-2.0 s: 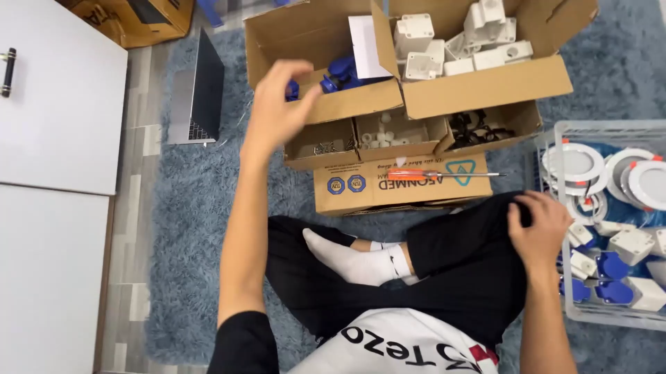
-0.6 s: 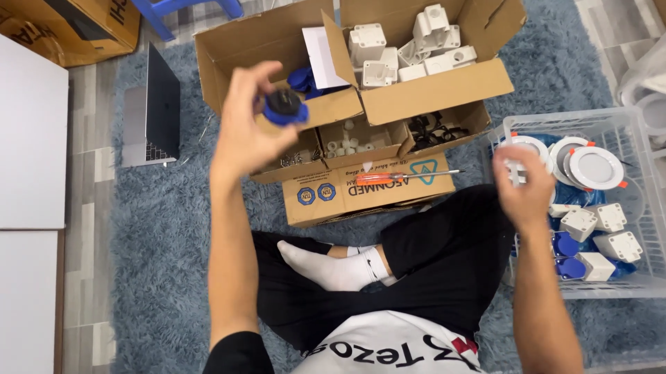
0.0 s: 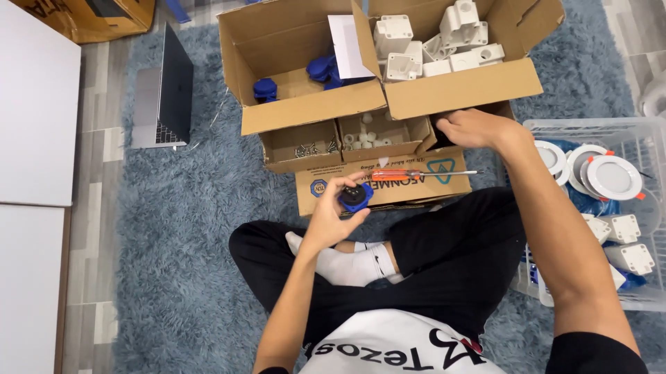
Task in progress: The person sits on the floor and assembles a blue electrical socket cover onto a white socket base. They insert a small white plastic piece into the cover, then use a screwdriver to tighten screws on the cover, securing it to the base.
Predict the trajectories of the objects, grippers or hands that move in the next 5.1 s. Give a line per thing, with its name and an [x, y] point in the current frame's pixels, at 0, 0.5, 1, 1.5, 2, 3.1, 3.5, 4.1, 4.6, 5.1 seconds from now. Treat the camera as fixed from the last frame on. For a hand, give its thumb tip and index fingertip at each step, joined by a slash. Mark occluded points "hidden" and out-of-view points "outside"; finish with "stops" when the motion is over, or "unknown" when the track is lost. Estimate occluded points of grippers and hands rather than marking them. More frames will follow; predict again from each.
black rubber gasket: hidden hidden [449, 128] [392, 191] [367, 192] [360, 186] stops
left hand: [372, 212]/[354, 189] [376, 207]/[353, 189] [381, 208]/[358, 180] [378, 213]/[356, 182] [360, 201]/[361, 192] [349, 203]/[356, 202] [350, 202]/[356, 202] [354, 200]/[356, 200] [350, 205]/[355, 205] [354, 210]/[355, 209]
right hand: [435, 123]/[445, 132] [442, 127]/[449, 115] [469, 130]/[465, 126] [407, 192]/[405, 181] [375, 198]/[375, 193] [372, 202]/[370, 199] [372, 201]/[369, 198] [372, 198]/[369, 196] [375, 201]/[371, 199] [376, 203]/[370, 203]

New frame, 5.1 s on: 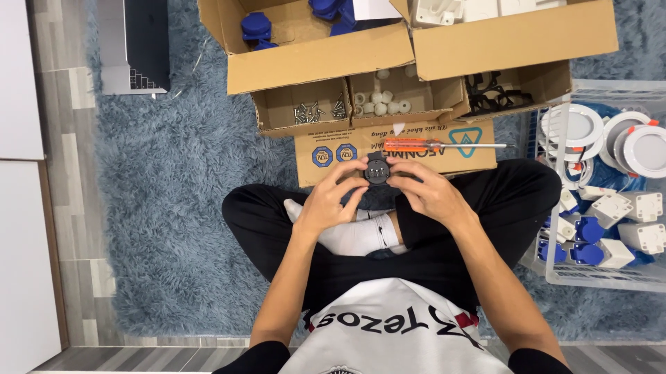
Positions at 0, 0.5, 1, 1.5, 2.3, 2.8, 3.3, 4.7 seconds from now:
blue socket cover: [377, 170] [380, 174] [391, 187] [392, 192] [388, 197] [360, 207] [361, 223] [362, 172]
black rubber gasket: [377, 161] [380, 165] [391, 181] [393, 186] [389, 193] [359, 199] [362, 214] hidden
white socket base: hidden hidden hidden hidden outside outside outside [374, 159]
left hand: [367, 187]/[368, 186] [377, 190]/[375, 158] [391, 205]/[387, 170] [394, 209]/[387, 174] [375, 192]/[375, 185] [344, 200]/[342, 205] [346, 213]/[347, 218] [371, 191]/[361, 150]
right hand: [393, 179]/[386, 179] [402, 169]/[396, 165] [406, 180]/[404, 175] [406, 183]/[409, 180] [400, 193]/[407, 187] outside outside [364, 189]/[376, 146]

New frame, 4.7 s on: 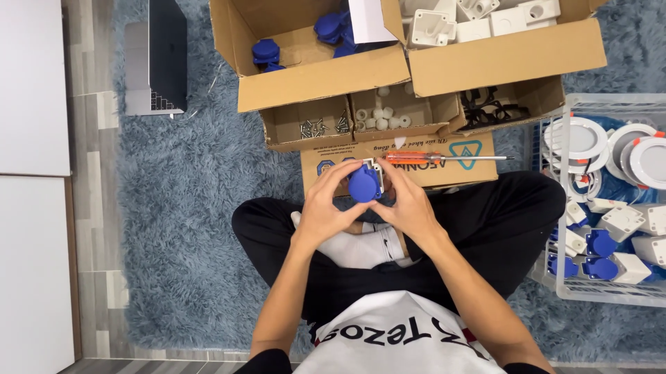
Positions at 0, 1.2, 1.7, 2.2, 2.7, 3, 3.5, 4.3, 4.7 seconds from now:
blue socket cover: [364, 185] [371, 199] [375, 216] [380, 226] [375, 233] [355, 218] [352, 221] [340, 213] [354, 213]
white socket base: [374, 172] [387, 194] [377, 193] [382, 204] [374, 214] [356, 200] [351, 203] [348, 195] [362, 196]
small white plastic plug: hidden hidden hidden hidden hidden hidden hidden [397, 135] [418, 202]
left hand: [372, 203]/[362, 164] [382, 228]/[379, 174] [383, 231]/[366, 169] [389, 240]/[373, 186] [390, 244]/[370, 194] [367, 218]/[350, 176] [370, 233]/[339, 184] [347, 215]/[329, 176] [347, 198]/[355, 181]
right hand: [367, 201]/[378, 160] [372, 209]/[385, 180] [377, 236]/[391, 180] [383, 244]/[392, 183] [381, 249]/[384, 193] [395, 194]/[388, 152] [367, 102]/[385, 110] [400, 141]/[393, 125] [418, 208]/[421, 192]

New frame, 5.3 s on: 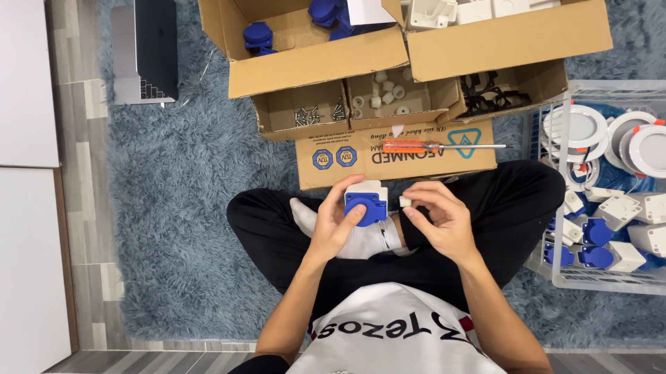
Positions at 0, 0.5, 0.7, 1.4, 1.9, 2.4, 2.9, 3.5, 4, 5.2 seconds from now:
blue socket cover: [365, 208] [369, 209] [371, 210] [375, 217] [383, 227] [370, 220] [367, 217] [384, 220] [382, 200] [377, 162]
white socket base: [367, 189] [371, 191] [373, 190] [375, 196] [382, 204] [377, 204] [378, 206] [383, 200] [381, 183] [364, 174]
small white plastic plug: [405, 202] [397, 202] [396, 202] [399, 205] [406, 209] [395, 215] [392, 219] hidden hidden hidden
orange-handled screwdriver: [425, 146] [425, 146] [425, 146] [425, 146] [425, 146] [425, 146] [425, 146] [425, 146] [425, 146] [527, 171]
left hand: [362, 205]/[359, 176] [367, 208]/[364, 177] [370, 209]/[366, 177] [380, 222]/[368, 179] [389, 239]/[374, 184] [369, 218]/[372, 190] [363, 208]/[374, 187] [388, 225]/[378, 185] [385, 204]/[374, 171] [387, 185]/[372, 145]
right hand: [405, 208]/[405, 193] [401, 210]/[400, 196] [398, 209]/[396, 197] [399, 207]/[397, 200] [409, 212]/[405, 201] [398, 222]/[395, 210] [396, 222]/[392, 219] [411, 208]/[406, 204] [412, 183]/[415, 181] [591, 202]/[570, 184]

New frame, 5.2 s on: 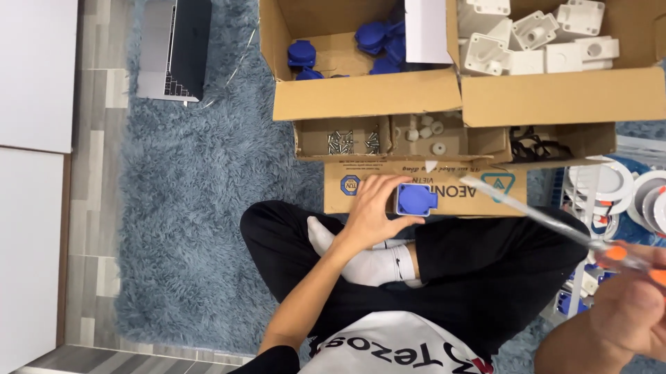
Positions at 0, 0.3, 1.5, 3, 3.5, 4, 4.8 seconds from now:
blue socket cover: [415, 199] [418, 196] [424, 203] [429, 206] stops
white socket base: [401, 210] [401, 205] [408, 213] [424, 221] [416, 220] stops
orange-handled screwdriver: [604, 249] [490, 184] [524, 199] [564, 235] [528, 212] [513, 207] [523, 204]
small metal screw: hidden hidden [388, 160] [469, 250] [467, 238] hidden hidden
left hand: [423, 224]/[410, 180] [425, 219]/[412, 175] [395, 215]/[383, 186] [436, 236]/[441, 203] [424, 220]/[439, 196] [432, 228]/[436, 197] [429, 230]/[436, 198]
right hand: [650, 279]/[620, 251] [509, 196]/[532, 180] [550, 209]/[614, 213] [579, 234]/[665, 205] [531, 215]/[583, 177] [504, 211]/[526, 167] [513, 218]/[523, 164]

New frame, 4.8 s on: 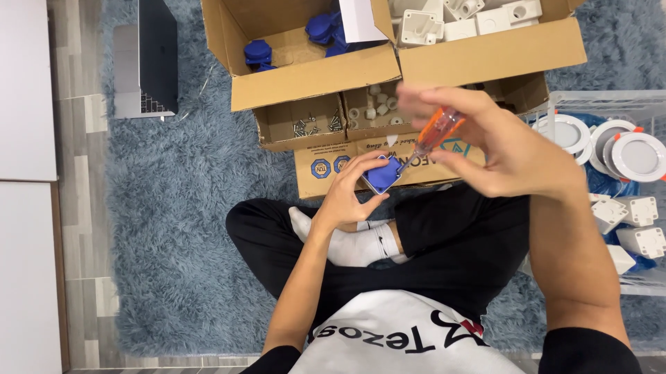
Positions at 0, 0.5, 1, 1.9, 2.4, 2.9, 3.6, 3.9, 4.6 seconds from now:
right hand: [431, 154]/[419, 99] [403, 149]/[420, 103] [429, 149]/[425, 107] [402, 162]/[435, 111] [419, 162]/[422, 114] [401, 161]/[430, 114] [401, 161]/[422, 117] [398, 168]/[431, 117] [410, 162]/[421, 122]

